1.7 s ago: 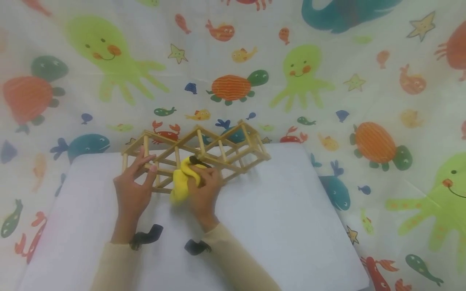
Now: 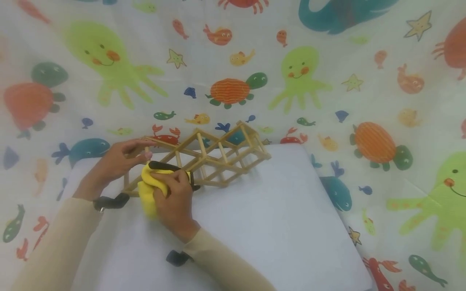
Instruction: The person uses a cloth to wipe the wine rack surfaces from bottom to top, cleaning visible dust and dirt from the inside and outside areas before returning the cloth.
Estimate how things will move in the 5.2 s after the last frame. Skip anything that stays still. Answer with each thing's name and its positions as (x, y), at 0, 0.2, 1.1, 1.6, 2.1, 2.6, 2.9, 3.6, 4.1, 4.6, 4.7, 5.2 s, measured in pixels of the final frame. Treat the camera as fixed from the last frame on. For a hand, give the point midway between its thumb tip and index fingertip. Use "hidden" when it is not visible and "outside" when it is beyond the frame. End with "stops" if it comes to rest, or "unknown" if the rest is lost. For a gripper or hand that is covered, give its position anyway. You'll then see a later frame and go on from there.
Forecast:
yellow cloth with black trim: (152, 184) (167, 188) (168, 190) (170, 187) (149, 200) (141, 202) (142, 203) (150, 205) (165, 208) (162, 208) (164, 209) (175, 207)
right hand: (151, 183) (165, 184) (167, 186) (170, 186) (146, 199) (136, 201) (137, 202) (147, 203) (163, 202) (157, 199) (161, 201) (177, 197)

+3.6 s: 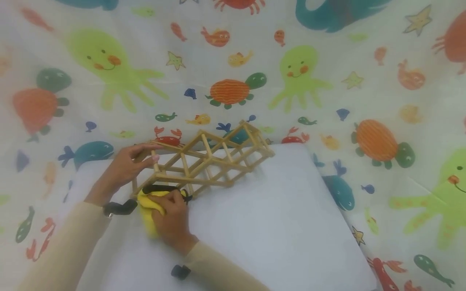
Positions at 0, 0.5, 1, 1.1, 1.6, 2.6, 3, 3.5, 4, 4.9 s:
yellow cloth with black trim: (151, 206) (167, 209) (163, 209) (165, 210) (176, 208) (170, 213) (182, 213) (181, 213) (200, 206) (187, 212)
right hand: (149, 204) (164, 202) (158, 200) (162, 201) (178, 198) (170, 203) (187, 201) (185, 200) (205, 192) (190, 199)

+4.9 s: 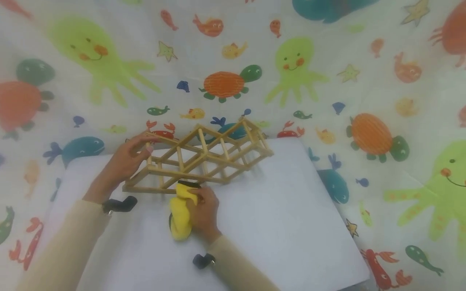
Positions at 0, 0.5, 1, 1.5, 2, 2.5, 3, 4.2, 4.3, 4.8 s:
yellow cloth with black trim: (182, 209) (184, 194) (203, 200) (195, 201) (215, 200) (213, 199) (213, 196) (207, 193) (208, 192) (205, 199)
right hand: (185, 196) (192, 181) (218, 183) (208, 185) (235, 181) (229, 177) (229, 175) (216, 171) (217, 170) (214, 177)

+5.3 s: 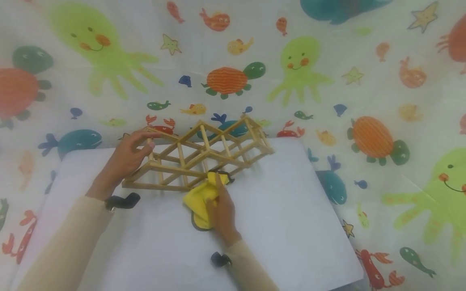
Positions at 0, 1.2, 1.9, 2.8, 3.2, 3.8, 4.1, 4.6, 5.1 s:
yellow cloth with black trim: (203, 200) (231, 177) (238, 110) (217, 126) (219, 132) (218, 131) (221, 131) (264, 111) (282, 112)
left hand: (153, 139) (151, 137) (152, 132) (151, 131) (153, 132) (154, 136) (155, 135) (151, 129) (151, 132)
right hand: (209, 187) (233, 173) (238, 109) (211, 125) (212, 127) (213, 127) (218, 127) (265, 105) (282, 109)

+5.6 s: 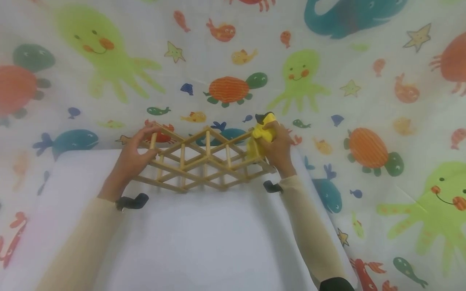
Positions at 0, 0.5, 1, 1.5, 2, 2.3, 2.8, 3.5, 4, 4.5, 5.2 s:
yellow cloth with black trim: (261, 134) (263, 140) (263, 144) (262, 147) (264, 143) (260, 141) (262, 144) (266, 143) (296, 130) (270, 136) (263, 140)
right hand: (258, 132) (262, 137) (265, 141) (264, 144) (267, 140) (261, 141) (266, 142) (276, 141) (298, 133) (270, 146) (263, 149)

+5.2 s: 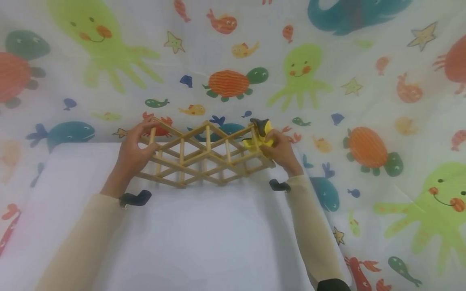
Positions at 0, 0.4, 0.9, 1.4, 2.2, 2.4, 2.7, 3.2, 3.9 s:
yellow cloth with black trim: (261, 136) (266, 136) (261, 142) (279, 132) (243, 119) (236, 126) (233, 130) (233, 130) (229, 130)
right hand: (261, 145) (265, 146) (265, 150) (280, 135) (239, 129) (232, 131) (228, 131) (234, 127) (232, 129)

